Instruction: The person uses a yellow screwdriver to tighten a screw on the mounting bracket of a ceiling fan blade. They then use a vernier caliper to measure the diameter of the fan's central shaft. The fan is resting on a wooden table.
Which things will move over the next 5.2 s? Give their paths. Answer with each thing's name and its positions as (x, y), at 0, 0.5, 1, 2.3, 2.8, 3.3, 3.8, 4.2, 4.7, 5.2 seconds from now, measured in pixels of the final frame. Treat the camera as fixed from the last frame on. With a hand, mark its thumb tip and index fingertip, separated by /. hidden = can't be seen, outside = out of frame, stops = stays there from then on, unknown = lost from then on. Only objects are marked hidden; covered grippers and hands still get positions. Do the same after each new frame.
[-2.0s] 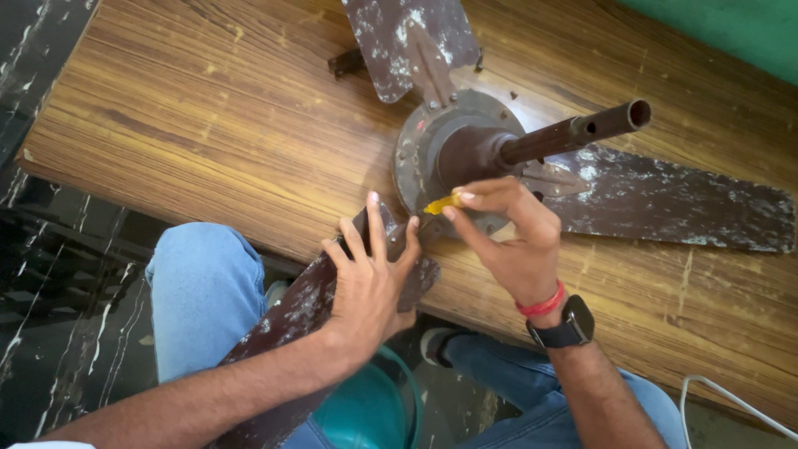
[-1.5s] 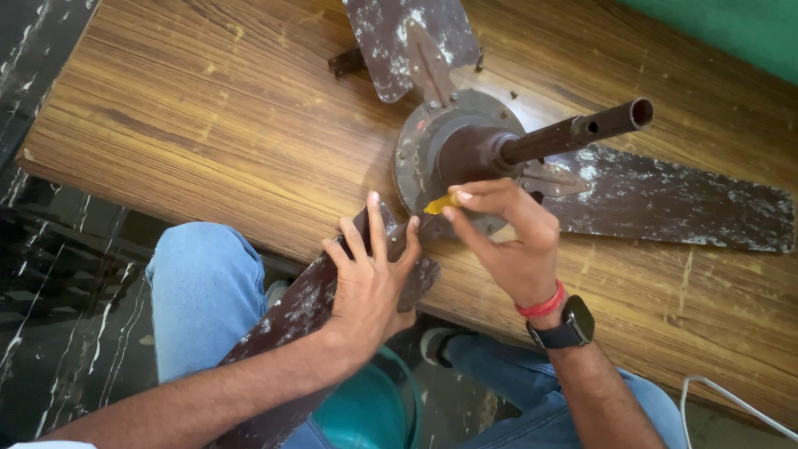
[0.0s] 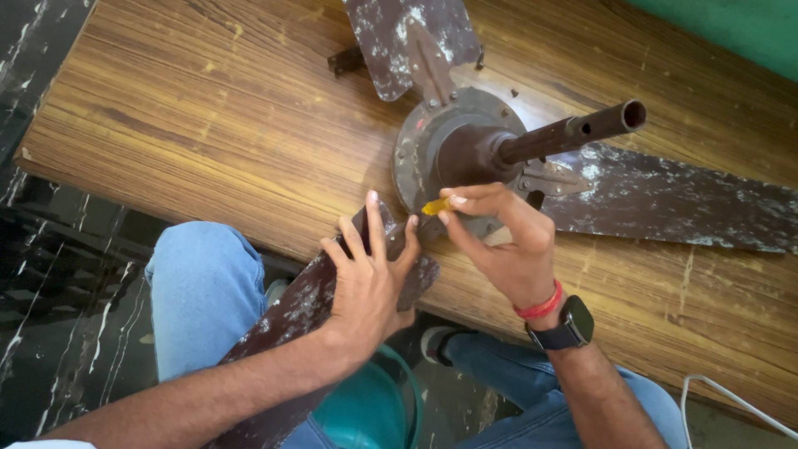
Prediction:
yellow screwdriver: (436, 206) (439, 204) (455, 193) (539, 200) (536, 202) (535, 205) stops
left hand: (409, 315)/(410, 216) (409, 318)/(410, 218) (414, 319)/(412, 217) (412, 318)/(407, 219) (411, 313)/(408, 215) (412, 314)/(409, 216) (419, 319)/(408, 215) (424, 333)/(408, 215) (382, 187)/(371, 156) (331, 105)/(329, 88)
right hand: (446, 215)/(458, 202) (453, 210)/(467, 197) (467, 198)/(479, 180) (498, 234)/(521, 159) (494, 236)/(520, 161) (495, 238)/(520, 161) (494, 238)/(520, 160) (495, 238)/(520, 163) (501, 233)/(522, 165) (500, 233)/(518, 169)

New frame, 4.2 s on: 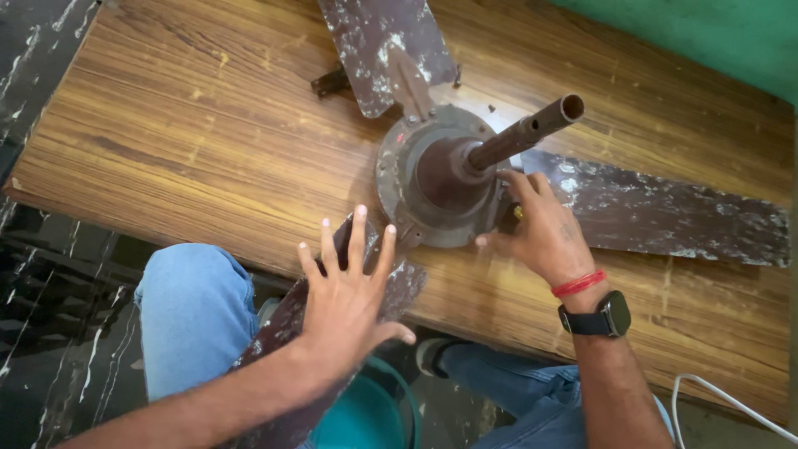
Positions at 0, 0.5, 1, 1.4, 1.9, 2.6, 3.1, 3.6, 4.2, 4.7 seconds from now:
yellow screwdriver: (517, 213) (525, 213) (526, 212) (530, 203) (544, 229) (518, 277) stops
dark metal shackle with rubber roller: (330, 82) (330, 82) (330, 82) (323, 82) (326, 93) (323, 98) (321, 96) (320, 91) (318, 88) (288, 50)
small metal bolt: (458, 77) (458, 77) (458, 77) (458, 77) (458, 77) (458, 77) (458, 77) (458, 77) (468, 79) (635, 58)
left hand: (412, 340)/(393, 224) (367, 198)/(357, 169) (319, 121)/(316, 105) (323, 105)/(314, 81) (316, 113)/(308, 101) (316, 114)/(307, 101) (314, 115)/(305, 106) (315, 114)/(303, 99) (312, 110)/(300, 101) (298, 72)/(291, 56)
right hand: (480, 245)/(500, 171) (485, 239)/(503, 174) (484, 239)/(499, 177) (493, 214)/(512, 170) (532, 206)/(534, 189) (491, 257)/(497, 241) (502, 246)/(513, 239) (482, 99)/(486, 88) (469, 90)/(470, 75) (636, 76)/(628, 65)

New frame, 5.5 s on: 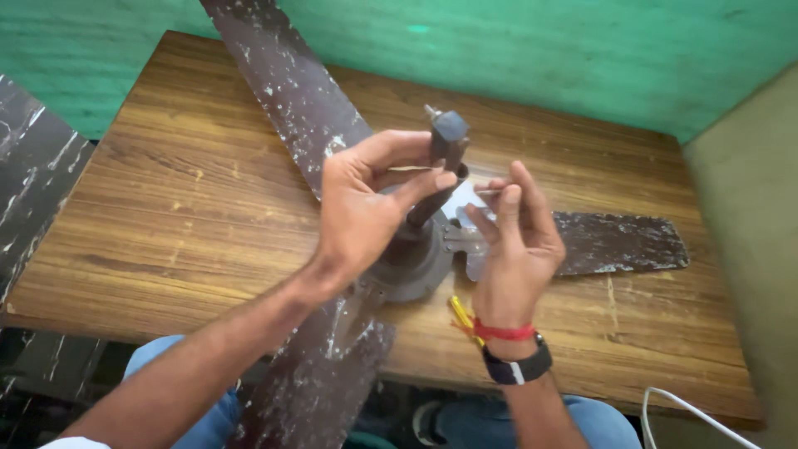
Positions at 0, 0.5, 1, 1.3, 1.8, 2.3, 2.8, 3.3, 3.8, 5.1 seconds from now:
dark metal shackle with rubber roller: (448, 143) (476, 158) (475, 164) (470, 169) stops
small metal bolt: (489, 192) (478, 186) (474, 190) (474, 190) (482, 189) (475, 196) (460, 206) stops
left hand: (451, 174)/(448, 134) (454, 180)/(456, 139) (456, 193)/(452, 152) (451, 198)/(452, 155) (443, 199)/(445, 159) (443, 199)/(446, 159) (441, 197)/(447, 161) (443, 200)/(449, 161) stops
right hand: (510, 193)/(516, 164) (491, 186)/(492, 171) (491, 185)/(494, 172) (490, 186)/(491, 173) (498, 195)/(504, 184) (487, 206)/(498, 205) (446, 216)/(469, 217) (456, 214)/(470, 206) (457, 213)/(469, 216) (460, 210)/(470, 208)

